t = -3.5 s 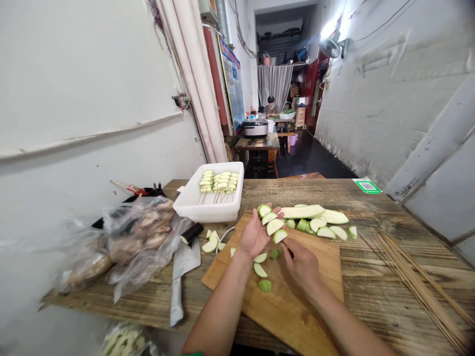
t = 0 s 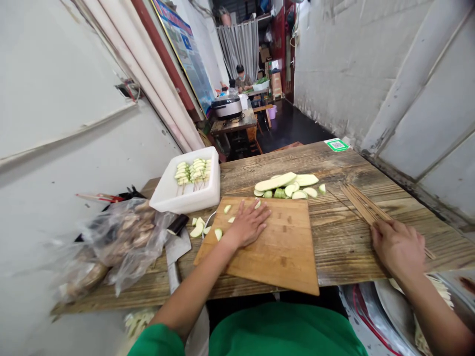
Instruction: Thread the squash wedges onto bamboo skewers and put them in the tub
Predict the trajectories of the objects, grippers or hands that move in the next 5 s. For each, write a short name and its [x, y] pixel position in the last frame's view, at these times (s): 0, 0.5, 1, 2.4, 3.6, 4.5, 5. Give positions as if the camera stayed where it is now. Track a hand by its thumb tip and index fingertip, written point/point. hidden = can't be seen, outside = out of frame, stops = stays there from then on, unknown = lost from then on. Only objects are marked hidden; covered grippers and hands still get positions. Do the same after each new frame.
pile of squash wedges: [291, 192] [291, 192] [296, 192] [292, 192] [260, 222] stops
long pale squash strip: [275, 182] [275, 182] [274, 182] [294, 179] stops
left hand: [266, 224]/[272, 211] [270, 197]/[269, 187] [300, 192]/[293, 189] [290, 196]/[286, 190] [262, 212]/[264, 202] [263, 195]/[260, 190] [254, 196]/[256, 181]
right hand: [373, 227]/[376, 227] [317, 197]/[317, 191] [336, 201]/[335, 195] [299, 200]/[300, 193] [272, 217]/[265, 208] [265, 199]/[265, 198] [375, 208]/[380, 211]

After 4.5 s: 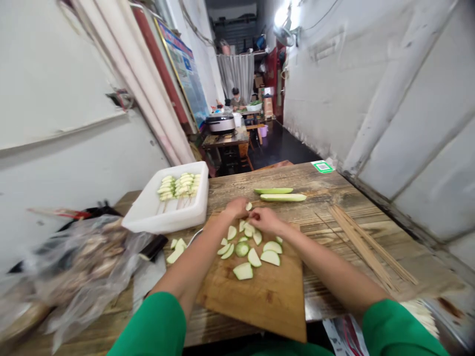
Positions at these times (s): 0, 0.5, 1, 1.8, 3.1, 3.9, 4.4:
bamboo skewer: hidden hidden hidden [286, 223] [278, 244] [271, 260] [270, 261]
pile of squash wedges: [249, 247] [249, 247] [243, 249] [225, 243] [216, 242] stops
left hand: [251, 213]/[248, 208] [241, 215]/[244, 199] [235, 254]/[240, 242] [261, 246]/[265, 236] [235, 211]/[238, 208] [231, 212]/[234, 211] [230, 212]/[233, 211]
right hand: [253, 219]/[253, 217] [358, 230]/[362, 233] unknown

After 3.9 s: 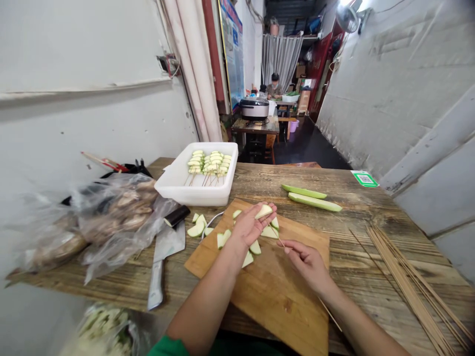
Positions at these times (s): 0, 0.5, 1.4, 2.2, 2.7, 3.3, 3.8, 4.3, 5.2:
bamboo skewer: [303, 271] [301, 272] [298, 277] [298, 280] [308, 291] [307, 293] [307, 295] [306, 296] [299, 274]
half-moon squash wedge: [263, 212] [263, 212] [266, 212] [277, 217] [281, 222] [289, 225] [291, 227] [292, 228] [278, 218]
left hand: [263, 204]/[266, 204] [262, 204]/[265, 204] [265, 206]/[268, 205] [272, 206]/[282, 208] [277, 212]/[285, 214] [286, 218]/[292, 219] [289, 220]/[295, 222] [291, 222]/[295, 223] [276, 213]/[281, 214]
right hand: [285, 249]/[277, 244] [285, 249]/[276, 244] [283, 249]/[274, 247] [282, 242]/[278, 247] [287, 241]/[280, 247] [292, 242]/[284, 245] [293, 241]/[288, 248] [293, 240]/[288, 247] [288, 247]/[281, 253]

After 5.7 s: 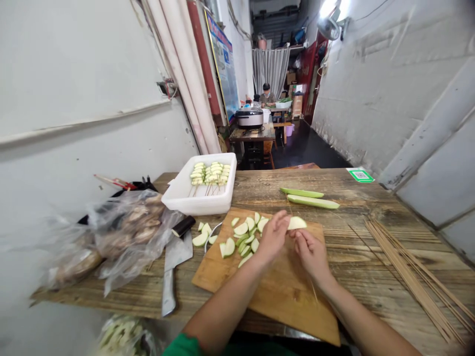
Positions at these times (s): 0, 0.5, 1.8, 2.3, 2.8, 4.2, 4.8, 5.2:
bamboo skewer: [307, 263] [309, 256] [299, 269] [298, 269] [298, 269] [298, 275] stops
half-moon squash wedge: [296, 223] [300, 223] [278, 243] stops
half-moon squash wedge: hidden hidden [254, 213] [255, 213] [255, 213] [265, 215] stops
left hand: [286, 218]/[289, 213] [268, 231]/[265, 224] [254, 209]/[258, 206] [256, 209]/[255, 210] [256, 209]/[255, 210] [262, 212]/[262, 213] [262, 210]/[267, 207] [261, 209]/[266, 206]
right hand: [296, 234]/[292, 240] [301, 233]/[294, 237] [282, 252]/[279, 261] stops

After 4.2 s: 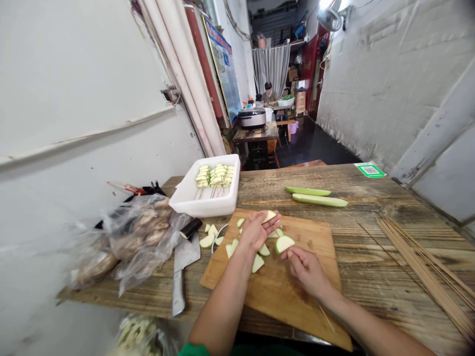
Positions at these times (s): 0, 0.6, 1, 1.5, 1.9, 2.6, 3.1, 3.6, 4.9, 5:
left hand: [267, 213]/[266, 213] [266, 210]/[271, 207] [265, 209]/[270, 206] [266, 208]/[270, 204] [263, 208]/[268, 204] [262, 209]/[268, 206] [264, 210]/[269, 207] [267, 211]/[271, 208] stops

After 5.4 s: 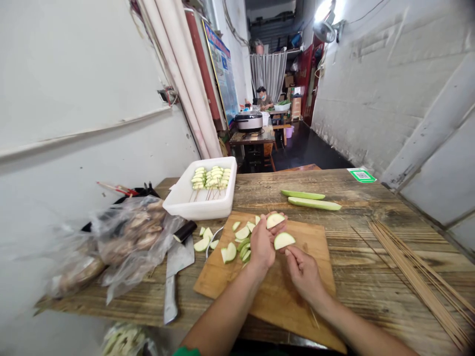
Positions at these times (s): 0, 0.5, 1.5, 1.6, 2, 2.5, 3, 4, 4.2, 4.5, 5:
bamboo skewer: [296, 273] [296, 275] [322, 253] [318, 254] [316, 255] [306, 262] [299, 270] stops
half-moon squash wedge: [284, 240] [279, 246] [315, 220] [309, 221] [306, 224] [291, 236] [282, 245] stops
half-moon squash wedge: [275, 221] [269, 225] [312, 209] [307, 211] [303, 212] [285, 223] [273, 235] stops
left hand: [266, 215]/[274, 213] [262, 210]/[276, 208] [278, 228]/[277, 218] [278, 240]/[280, 228] [274, 243]/[273, 235] [266, 216]/[266, 210] [255, 211]/[257, 208] [258, 213]/[259, 210] [256, 211]/[261, 208] [254, 209]/[263, 207] [256, 211]/[265, 210]
right hand: [286, 252]/[279, 256] [283, 256]/[277, 263] [314, 230]/[306, 233] [312, 230]/[304, 234] [307, 233]/[300, 237] [295, 247]/[289, 251] [287, 256]/[284, 262] stops

